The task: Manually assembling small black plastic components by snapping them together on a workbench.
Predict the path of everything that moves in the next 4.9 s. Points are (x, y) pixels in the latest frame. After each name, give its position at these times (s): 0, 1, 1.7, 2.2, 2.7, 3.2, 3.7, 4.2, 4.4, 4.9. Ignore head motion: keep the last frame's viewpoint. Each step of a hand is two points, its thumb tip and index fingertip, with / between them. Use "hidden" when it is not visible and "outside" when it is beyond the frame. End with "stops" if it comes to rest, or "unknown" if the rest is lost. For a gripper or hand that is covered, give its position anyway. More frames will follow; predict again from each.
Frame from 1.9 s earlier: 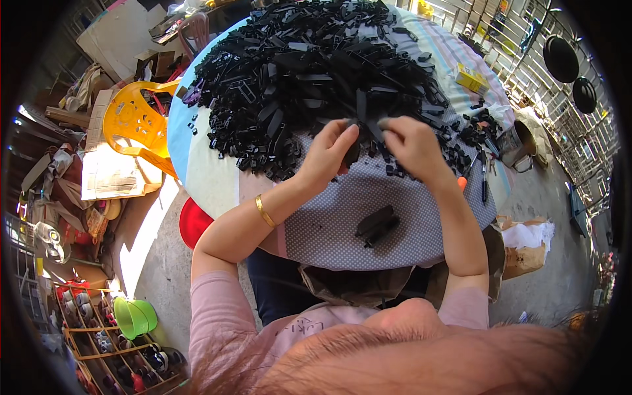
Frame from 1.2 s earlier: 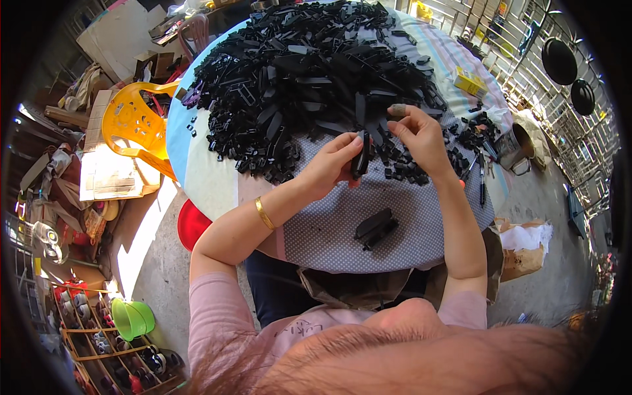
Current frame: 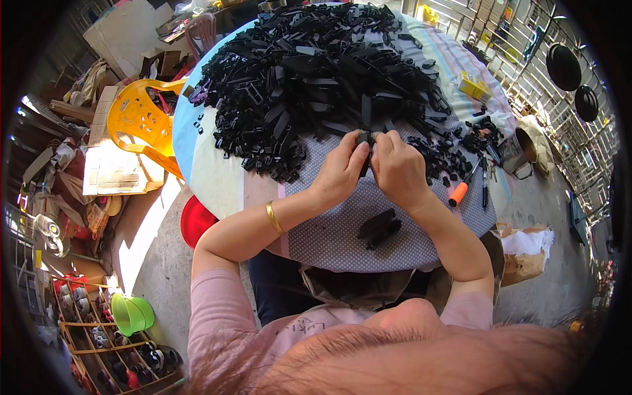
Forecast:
long black plastic piece: (364, 155) (362, 158) (386, 213) (376, 218) stops
long black plastic piece: hidden hidden hidden (378, 133) (370, 149) (369, 153) (363, 153) (362, 155) (363, 158) (358, 151)
left hand: (363, 146)/(362, 138) (363, 145)/(362, 150) (384, 221)/(387, 207) (367, 141)/(374, 140) (359, 133)/(377, 135) (362, 139)/(374, 136) (363, 139)/(370, 135) (364, 146)/(363, 151) (366, 148)/(365, 152) (355, 128)/(374, 138)
right hand: (374, 150)/(378, 146) (371, 160)/(374, 156) (422, 127)/(427, 122) (392, 136)/(395, 134) (408, 142)/(412, 133) (378, 136)/(379, 132) (376, 144)/(381, 143) (371, 160)/(376, 159) (370, 161)/(375, 160) (415, 129)/(418, 127)

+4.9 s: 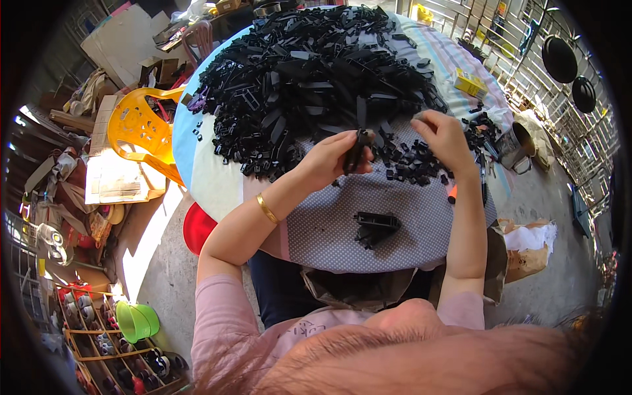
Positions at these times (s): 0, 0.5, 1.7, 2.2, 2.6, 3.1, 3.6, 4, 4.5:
long black plastic piece: (354, 152) (349, 154) (356, 147) (357, 148) (357, 157) (351, 154) (372, 210) stops
long black plastic piece: hidden hidden hidden hidden hidden hidden hidden (347, 131) (362, 148)
left hand: (351, 130)/(370, 139) (352, 136)/(366, 142) (347, 127)/(362, 133) (348, 128)/(362, 134) (359, 142)/(355, 139) (355, 139)/(346, 131) (378, 174)/(376, 171) (344, 126)/(353, 123) (360, 142)/(370, 137)
right hand: (410, 128)/(414, 126) (418, 135)/(418, 130) (369, 141)/(365, 132) (370, 145)/(368, 136) (363, 168)/(369, 164) (364, 163)/(371, 158) (398, 128)/(398, 113) (388, 142)/(393, 136) (391, 146)/(396, 142)

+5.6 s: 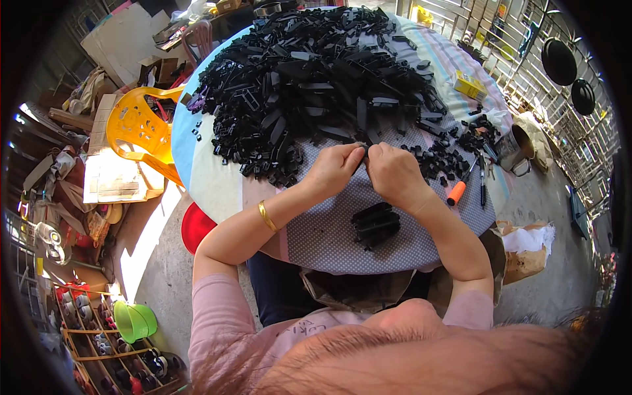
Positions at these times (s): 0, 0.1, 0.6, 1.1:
long black plastic piece: (360, 158) (360, 159) (360, 156) (344, 159)
left hand: (359, 149)/(358, 156) (359, 150)/(357, 157) (359, 149)/(360, 155) (352, 137)/(358, 146)
right hand: (369, 159)/(376, 158) (367, 162)/(375, 162) (365, 160)/(372, 159) (438, 144)/(442, 141)

